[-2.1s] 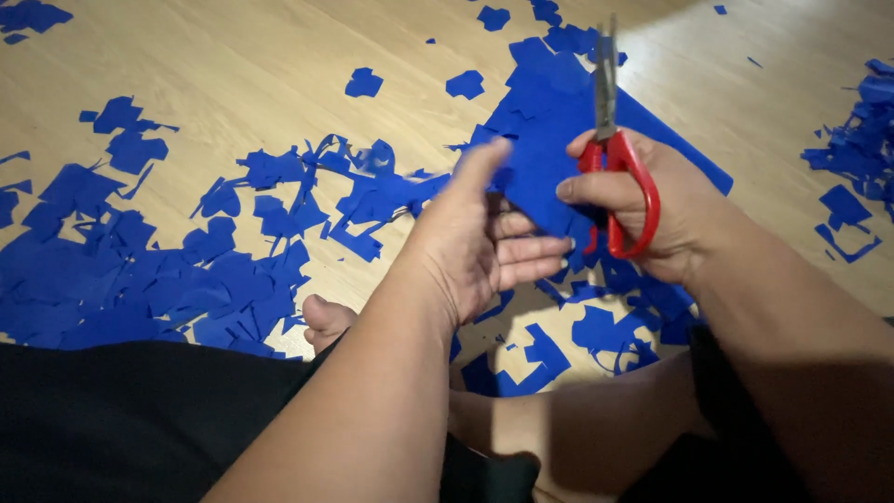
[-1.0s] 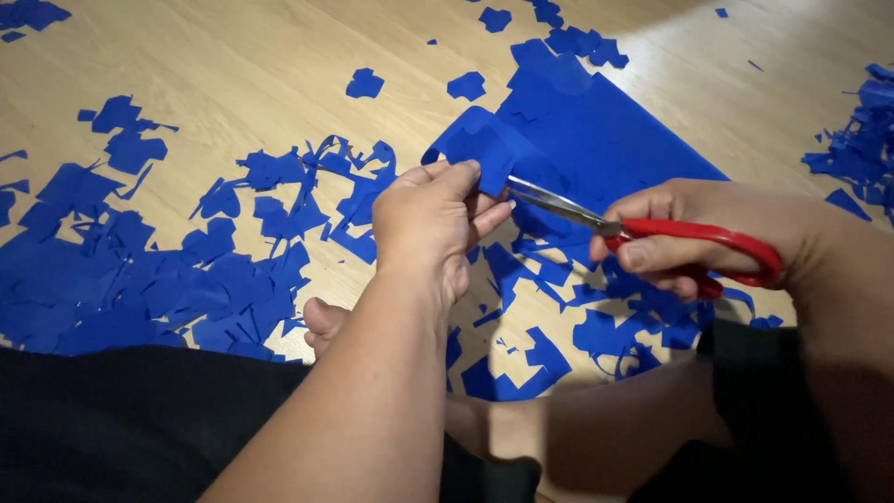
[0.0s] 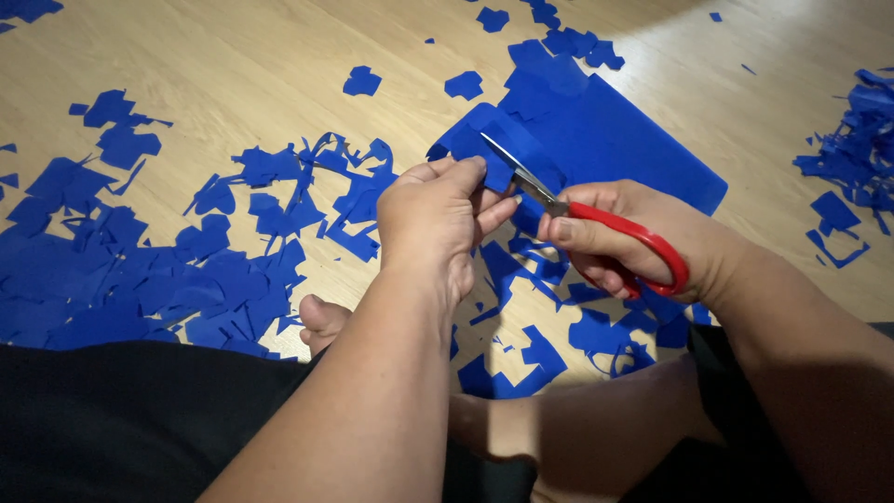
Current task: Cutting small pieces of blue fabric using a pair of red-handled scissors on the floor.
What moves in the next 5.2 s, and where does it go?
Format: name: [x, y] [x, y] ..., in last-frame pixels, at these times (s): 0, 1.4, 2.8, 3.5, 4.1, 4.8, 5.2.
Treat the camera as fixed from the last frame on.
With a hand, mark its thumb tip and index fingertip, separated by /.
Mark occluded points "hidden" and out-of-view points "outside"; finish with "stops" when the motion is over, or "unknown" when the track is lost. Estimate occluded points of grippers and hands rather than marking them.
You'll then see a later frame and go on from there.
red-handled scissors: [570, 217] [541, 215] [552, 192] [569, 170] [584, 195] [581, 195] [615, 156]
small blue fabric piece: [482, 144] [474, 142] [490, 120] [506, 107] [490, 136] [491, 136] [546, 204]
left hand: [481, 158]/[475, 161] [480, 160]/[468, 165] [529, 134]/[518, 153] [508, 126]/[494, 136] [472, 143]/[447, 151] [481, 147]/[458, 149] [541, 207]/[536, 213]
right hand: [546, 227]/[543, 248] [506, 207]/[519, 240] [524, 169]/[513, 208] [570, 151]/[541, 204] [580, 194]/[544, 227] [573, 192]/[541, 225] [567, 194]/[569, 155]

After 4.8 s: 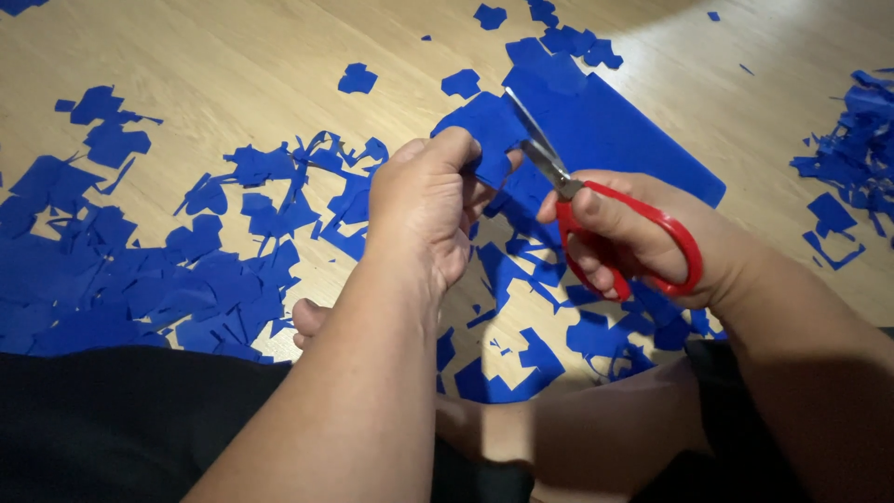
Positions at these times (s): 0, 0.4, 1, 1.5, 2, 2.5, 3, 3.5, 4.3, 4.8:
red-handled scissors: [580, 197] [615, 158] [620, 149] [665, 210] [649, 220] [647, 222] [633, 218] [608, 217] [596, 219] [587, 219]
small blue fabric piece: [489, 137] [545, 206] [543, 181] [518, 183] stops
left hand: [478, 148]/[455, 149] [540, 210]/[534, 215] [538, 152]/[538, 172] [497, 159]/[491, 162] [504, 165]/[499, 168] [505, 162]/[500, 165] [509, 162]/[505, 165] [507, 169]/[490, 175] [509, 168]/[489, 176] [505, 161]/[485, 174]
right hand: [572, 194]/[539, 227] [565, 196]/[568, 157] [556, 184]/[581, 143] [658, 243]/[633, 256] [642, 254]/[610, 257] [636, 260]/[615, 265] [619, 254]/[597, 259] [604, 238]/[569, 254] [584, 241]/[563, 253] [569, 243]/[559, 256]

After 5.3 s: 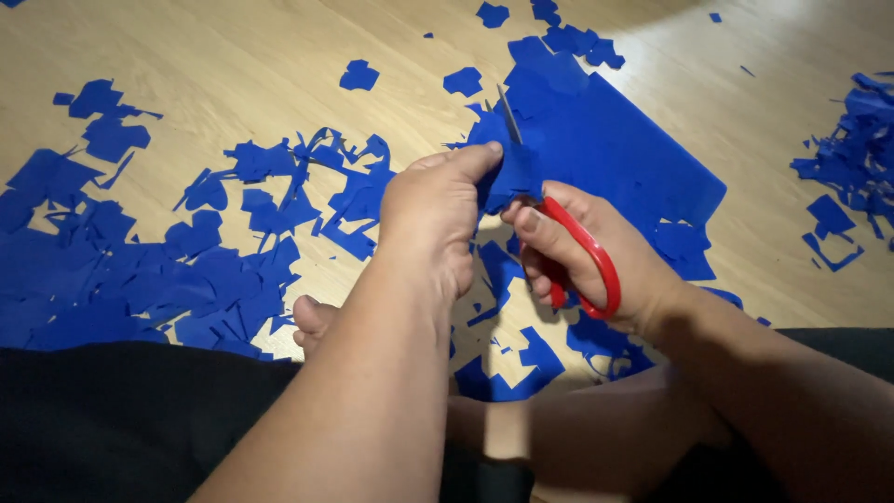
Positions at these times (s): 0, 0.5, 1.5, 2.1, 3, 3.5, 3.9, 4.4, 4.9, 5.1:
red-handled scissors: [542, 207] [538, 203] [558, 197] [597, 208] [598, 208] [627, 221] [627, 220] [632, 226] [583, 161] [586, 157]
small blue fabric piece: [511, 165] [513, 157] [504, 162] [517, 182] [515, 185] [509, 219] [508, 222] [506, 225] [522, 190] [520, 189]
left hand: [499, 144]/[492, 153] [512, 145]/[501, 151] [501, 144]/[488, 144] [506, 149]/[495, 157] [508, 151]/[492, 158] [520, 186]/[521, 189] [522, 193]/[526, 193] [520, 198]/[527, 199] [514, 168]/[509, 172] [473, 179]/[486, 172]
right hand: [512, 212]/[513, 228] [504, 203]/[513, 237] [562, 191]/[544, 227] [591, 229]/[557, 239] [582, 234]/[566, 245] [634, 244]/[589, 266] [641, 245]/[588, 264] [622, 268]/[598, 273] [541, 202]/[542, 173] [544, 202]/[548, 167]

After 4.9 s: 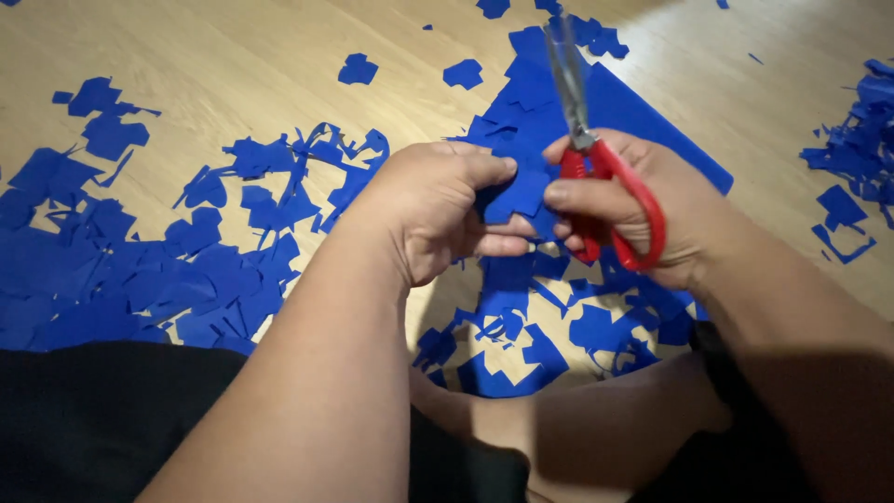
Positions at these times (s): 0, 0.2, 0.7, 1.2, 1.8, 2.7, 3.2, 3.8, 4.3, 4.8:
red-handled scissors: [587, 154] [589, 150] [606, 142] [577, 162] [548, 202] [548, 260] [666, 163] [598, 190] [593, 208] [548, 233]
small blue fabric piece: [524, 184] [522, 183] [540, 179] [531, 202] [533, 229] [516, 271] [509, 321] [515, 330] [512, 294] [510, 260]
large blue fabric sheet: [606, 119] [606, 119] [606, 119] [606, 119] [606, 119] [606, 119] [606, 119] [606, 119] [606, 119] [589, 153]
blue fabric cutout: hidden hidden [460, 179] hidden hidden hidden outside hidden hidden hidden
left hand: [516, 161]/[511, 166] [474, 173]/[488, 166] [435, 163]/[457, 147] [522, 208]/[508, 176] [525, 235]/[522, 221] [505, 276]/[492, 282] [518, 272]/[502, 277] [525, 296]/[506, 282] [527, 304]/[510, 293] [522, 297]/[499, 290]
right hand: [544, 196]/[544, 166] [547, 196]/[550, 160] [562, 190]/[564, 146] [540, 215]/[536, 178] [515, 250]/[513, 208] [558, 306]/[538, 276] [631, 165]/[642, 164] [568, 218]/[588, 192] [587, 237]/[594, 198] [537, 268]/[546, 229]

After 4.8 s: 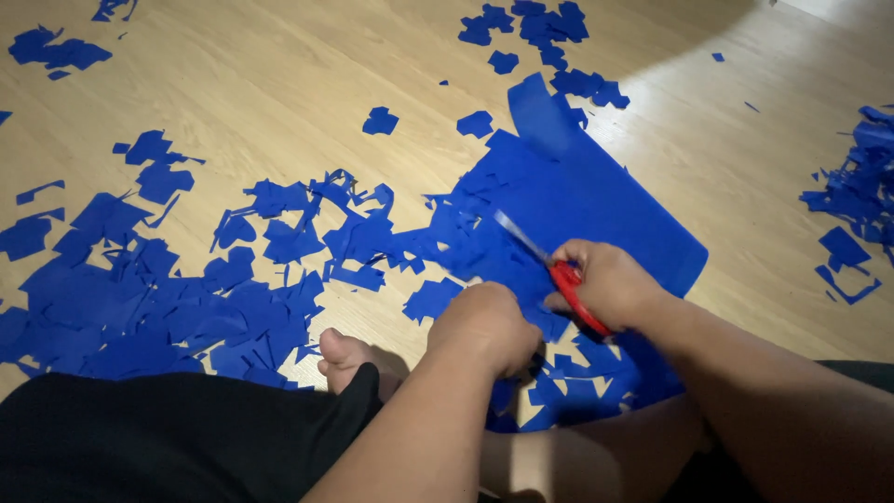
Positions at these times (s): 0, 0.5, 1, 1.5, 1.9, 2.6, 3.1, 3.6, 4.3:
red-handled scissors: [556, 271] [546, 254] [556, 235] [555, 252] [603, 205] [582, 206] [573, 213] [552, 254] [563, 268]
small blue fabric piece: [519, 299] [517, 267] [520, 249] [522, 264] [536, 228] [513, 202] [488, 196] [465, 212] hidden
left hand: [530, 335]/[508, 327] [521, 265]/[500, 262] [505, 265]/[497, 257] [518, 285]/[516, 271] [498, 254]/[499, 257] [487, 217]/[476, 215] [454, 213]/[447, 208] [454, 230]/[443, 220] [493, 269]/[492, 256]
right hand: [545, 305]/[553, 267] [519, 298]/[525, 265] [528, 250]/[534, 238] [527, 288]/[533, 257] [555, 236]/[578, 206] [536, 239]/[551, 206] [536, 238]/[547, 209] [524, 270]/[532, 260] [562, 287]/[567, 259]

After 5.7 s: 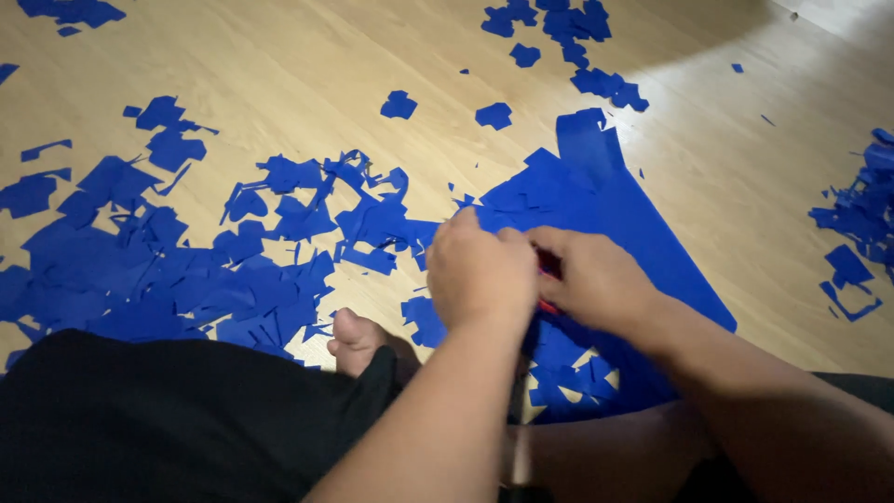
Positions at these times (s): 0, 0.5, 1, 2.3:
red-handled scissors: [548, 268] [459, 229] [548, 282] [559, 264]
left hand: [494, 241]/[470, 217] [518, 239]/[464, 208] [493, 244]/[427, 231] [505, 293]/[502, 269]
right hand: [527, 281]/[517, 243] [520, 280]/[510, 246] [548, 295]/[536, 272] [524, 297]/[539, 266]

